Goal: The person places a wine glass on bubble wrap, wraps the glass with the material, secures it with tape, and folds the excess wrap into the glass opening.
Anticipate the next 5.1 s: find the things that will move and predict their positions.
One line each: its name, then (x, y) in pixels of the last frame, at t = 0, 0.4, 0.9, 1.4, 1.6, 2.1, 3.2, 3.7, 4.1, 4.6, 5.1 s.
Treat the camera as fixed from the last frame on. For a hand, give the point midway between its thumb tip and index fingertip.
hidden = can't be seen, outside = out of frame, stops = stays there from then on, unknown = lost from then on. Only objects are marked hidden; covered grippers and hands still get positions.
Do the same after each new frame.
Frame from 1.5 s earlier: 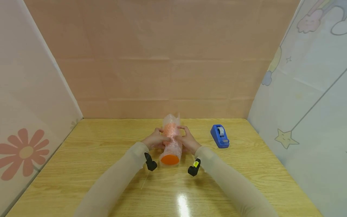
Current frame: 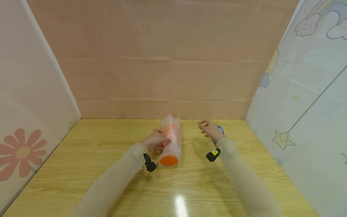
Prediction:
piece of clear tape: hidden hidden hidden hidden hidden hidden (223, 143) (224, 148) (204, 140) (185, 130) (174, 130)
right hand: (202, 126) (234, 143) (228, 146) (227, 148) (227, 147) (226, 148) (229, 149) (228, 152) (207, 140) (187, 132) (177, 132)

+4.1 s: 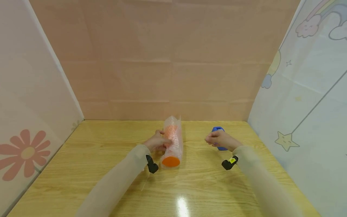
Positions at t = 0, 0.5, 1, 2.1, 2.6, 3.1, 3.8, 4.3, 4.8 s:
piece of clear tape: (206, 140) (186, 131) (176, 131) (177, 131) (176, 130) (176, 131) (177, 131) (176, 131) hidden
right hand: (209, 141) (189, 133) (179, 133) (181, 132) (178, 130) (180, 131) stops

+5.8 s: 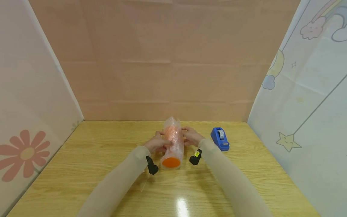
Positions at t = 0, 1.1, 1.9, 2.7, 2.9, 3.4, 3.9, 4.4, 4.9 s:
orange wine glass: (172, 144) (172, 144) (172, 144) (172, 144) (172, 144) (172, 144) (174, 131) (176, 129) (176, 132)
bubble wrap sheet: (172, 142) (173, 142) (173, 142) (173, 142) (173, 142) (173, 142) (175, 127) (178, 123) (177, 127)
left hand: (171, 140) (171, 139) (170, 140) (171, 140) (171, 140) (170, 140) (172, 127) (173, 129) (173, 134)
right hand: (182, 132) (182, 132) (183, 138) (182, 145) (182, 144) (182, 140) (186, 125) (188, 125) (186, 130)

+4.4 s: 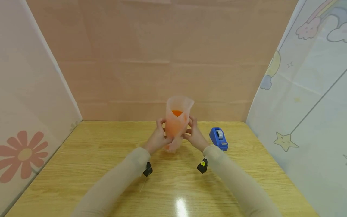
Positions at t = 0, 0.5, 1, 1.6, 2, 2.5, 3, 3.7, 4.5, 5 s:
orange wine glass: (175, 129) (174, 132) (172, 132) (171, 133) (172, 133) (171, 133) stops
bubble wrap sheet: (177, 124) (176, 127) (174, 129) (173, 129) (173, 129) (171, 131) (171, 135) stops
left hand: (171, 129) (171, 134) stops
right hand: (186, 125) (185, 130) (183, 131) (183, 130) (180, 127) (176, 126) (177, 128) (179, 129) (182, 136) (183, 134)

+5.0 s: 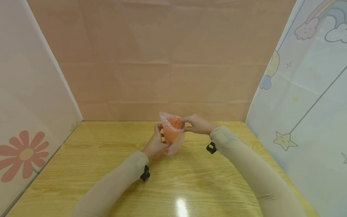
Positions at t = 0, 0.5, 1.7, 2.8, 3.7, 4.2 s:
left hand: (170, 135) (170, 135) (173, 124) unknown

